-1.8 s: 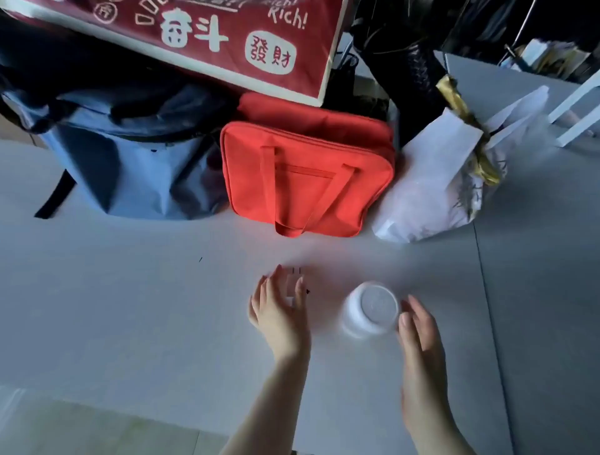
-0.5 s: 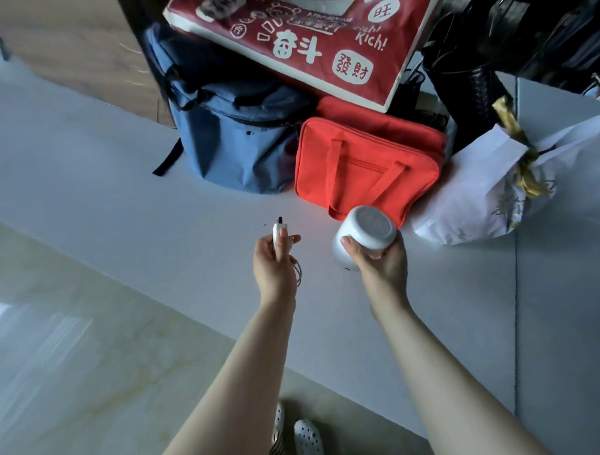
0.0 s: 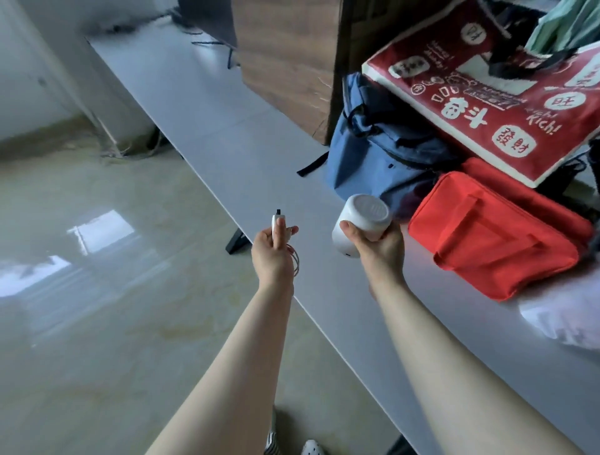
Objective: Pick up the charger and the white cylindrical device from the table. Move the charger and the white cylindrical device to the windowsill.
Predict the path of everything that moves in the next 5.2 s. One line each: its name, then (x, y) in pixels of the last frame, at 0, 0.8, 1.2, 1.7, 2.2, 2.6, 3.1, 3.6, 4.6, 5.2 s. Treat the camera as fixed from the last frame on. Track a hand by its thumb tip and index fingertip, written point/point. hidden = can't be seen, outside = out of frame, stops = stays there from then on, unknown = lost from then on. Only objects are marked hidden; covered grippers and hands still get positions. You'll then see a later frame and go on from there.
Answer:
white charger with cable: (278, 230) (104, 194) (32, 159) (3, 101) outside outside outside outside outside outside
white cylindrical device: (361, 224) (184, 161) (106, 118) (66, 63) (32, 52) outside outside outside outside outside
left hand: (276, 215)/(288, 231) (96, 181)/(116, 192) (21, 145)/(47, 159) outside/(14, 103) outside outside outside outside outside outside
right hand: (344, 221)/(367, 209) (165, 166)/(198, 150) (82, 120)/(126, 111) (51, 68)/(79, 59) (16, 57)/(45, 50) outside outside outside outside outside

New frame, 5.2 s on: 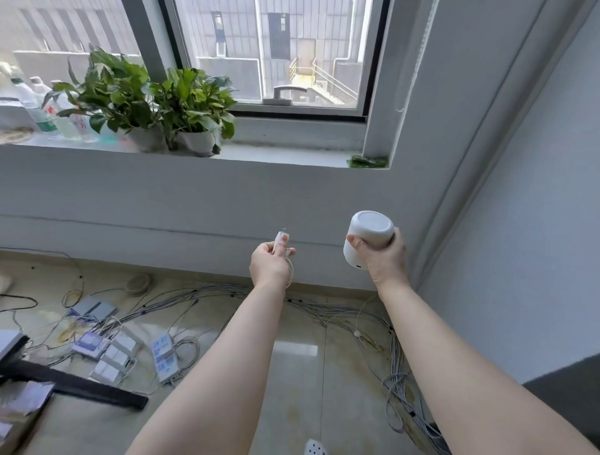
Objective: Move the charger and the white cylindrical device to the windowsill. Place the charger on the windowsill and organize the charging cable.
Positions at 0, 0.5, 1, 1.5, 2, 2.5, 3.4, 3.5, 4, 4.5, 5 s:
white charger with cable: (281, 242) (270, 190) (256, 155) (258, 138) (262, 133) (263, 136) (267, 125) stops
white cylindrical device: (367, 237) (330, 172) (295, 140) (289, 125) (293, 123) (294, 127) (284, 109) stops
left hand: (281, 232)/(284, 248) (269, 181)/(272, 196) (255, 147)/(257, 160) (257, 130)/(260, 143) (263, 126)/(264, 136) (264, 130)/(264, 140) (268, 125)/(274, 127) stops
right hand: (346, 234)/(374, 225) (318, 178)/(340, 170) (290, 147)/(308, 145) (285, 133)/(302, 132) (287, 136)/(303, 132) (288, 140)/(304, 135) (268, 131)/(273, 129) (268, 133)/(275, 131) (274, 123)/(277, 127) (267, 133)/(270, 129) (268, 130)/(269, 130)

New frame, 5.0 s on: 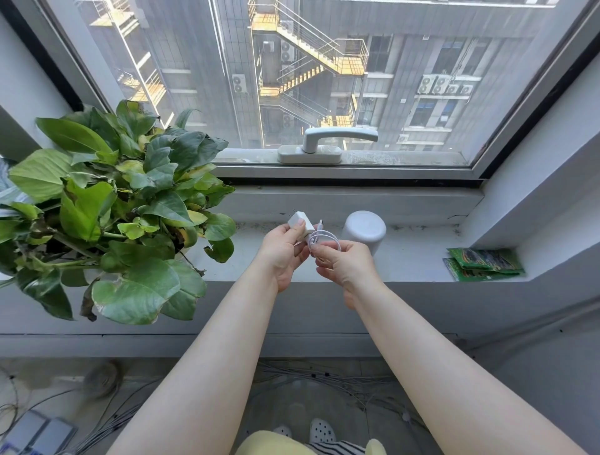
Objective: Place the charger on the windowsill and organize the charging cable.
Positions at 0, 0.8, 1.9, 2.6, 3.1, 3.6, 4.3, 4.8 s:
white charger with cable: (305, 227) (303, 225) (294, 223) (304, 217) (300, 220) (301, 220) (301, 215) (285, 208)
left hand: (303, 219)/(310, 224) (304, 218)/(309, 221) (292, 214)/(298, 216) (299, 210)/(315, 216) (308, 230)/(310, 221) (316, 227)/(312, 220) (312, 220)/(308, 206) (300, 210)/(297, 202)
right hand: (309, 245)/(314, 250) (313, 240)/(323, 238) (322, 243)/(324, 244) (326, 222)/(322, 231) (325, 231)/(322, 238) (308, 235)/(321, 238) (323, 234)/(334, 227) (319, 237)/(327, 233)

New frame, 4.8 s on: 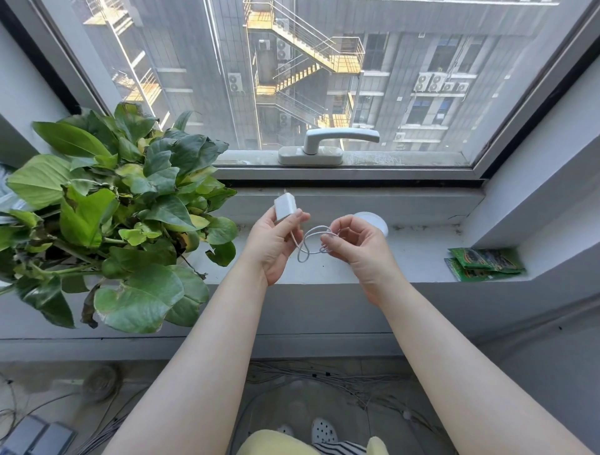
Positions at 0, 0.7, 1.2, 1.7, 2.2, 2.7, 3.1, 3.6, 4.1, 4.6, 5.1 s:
white charger with cable: (287, 210) (293, 215) (276, 207) (264, 204) (266, 204) (299, 213) (303, 222) (308, 220) (300, 216) (298, 227) (299, 224)
left hand: (302, 212)/(299, 204) (307, 217)/(308, 225) (290, 209)/(293, 216) (276, 203)/(278, 215) (278, 202)/(281, 214) (307, 219)/(313, 225) (312, 230)/(320, 235) (317, 232)/(326, 237) (307, 232)/(312, 233) (301, 239)/(306, 244) (298, 242)/(295, 242)
right hand: (322, 239)/(330, 236) (338, 235)/(329, 228) (366, 214)/(362, 213) (391, 203)/(381, 203) (304, 259)/(301, 251) (321, 237)/(316, 250) (316, 243)/(316, 252) (319, 239)/(328, 251) (314, 252)/(319, 258) (319, 260)/(311, 256) (319, 252)/(317, 235)

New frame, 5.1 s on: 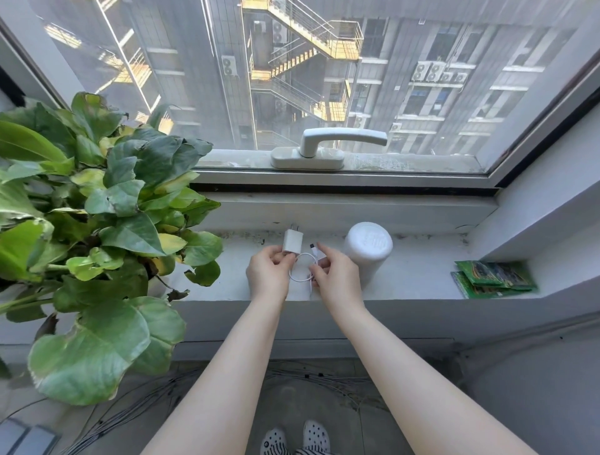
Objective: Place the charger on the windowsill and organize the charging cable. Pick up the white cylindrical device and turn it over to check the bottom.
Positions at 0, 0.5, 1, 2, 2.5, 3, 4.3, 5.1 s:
white charger with cable: (293, 246) (292, 252) (293, 252) (295, 253) (330, 260) stops
white cylindrical device: (367, 250) (367, 250) (367, 250) (367, 250) (367, 250) (374, 247) (379, 246) (377, 263)
left hand: (292, 253)/(289, 252) (289, 261)/(281, 259) (290, 261)/(282, 246) (292, 256)/(280, 249) (337, 242)/(324, 220) (368, 234)/(358, 222) (377, 240)/(373, 223) (370, 232)/(366, 252)
right hand: (315, 266)/(313, 246) (312, 264)/(312, 259) (315, 271)/(313, 262) (312, 270)/(315, 249) (393, 246)/(404, 224) (383, 235)/(378, 229) (391, 230)/(378, 228) (382, 252)/(372, 257)

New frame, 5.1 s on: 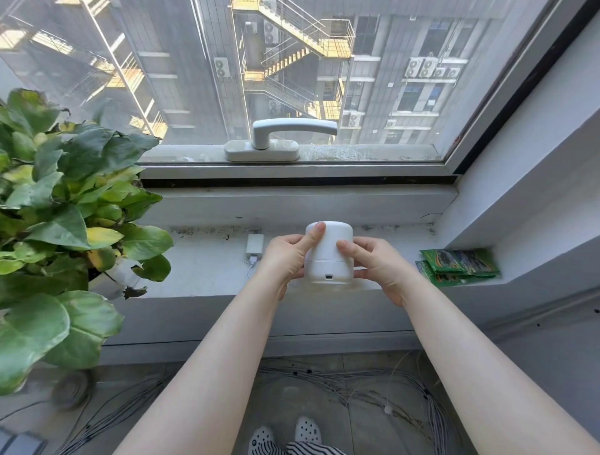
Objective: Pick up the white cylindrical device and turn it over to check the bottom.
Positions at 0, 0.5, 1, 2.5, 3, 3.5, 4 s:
left hand: (323, 222)/(324, 243) (333, 239)/(329, 247) (325, 230)/(325, 251) (319, 238)/(318, 237) (315, 239)/(315, 233) stops
right hand: (336, 241)/(330, 248) (344, 231)/(334, 258) (337, 251)/(325, 236) (341, 224)/(332, 233) stops

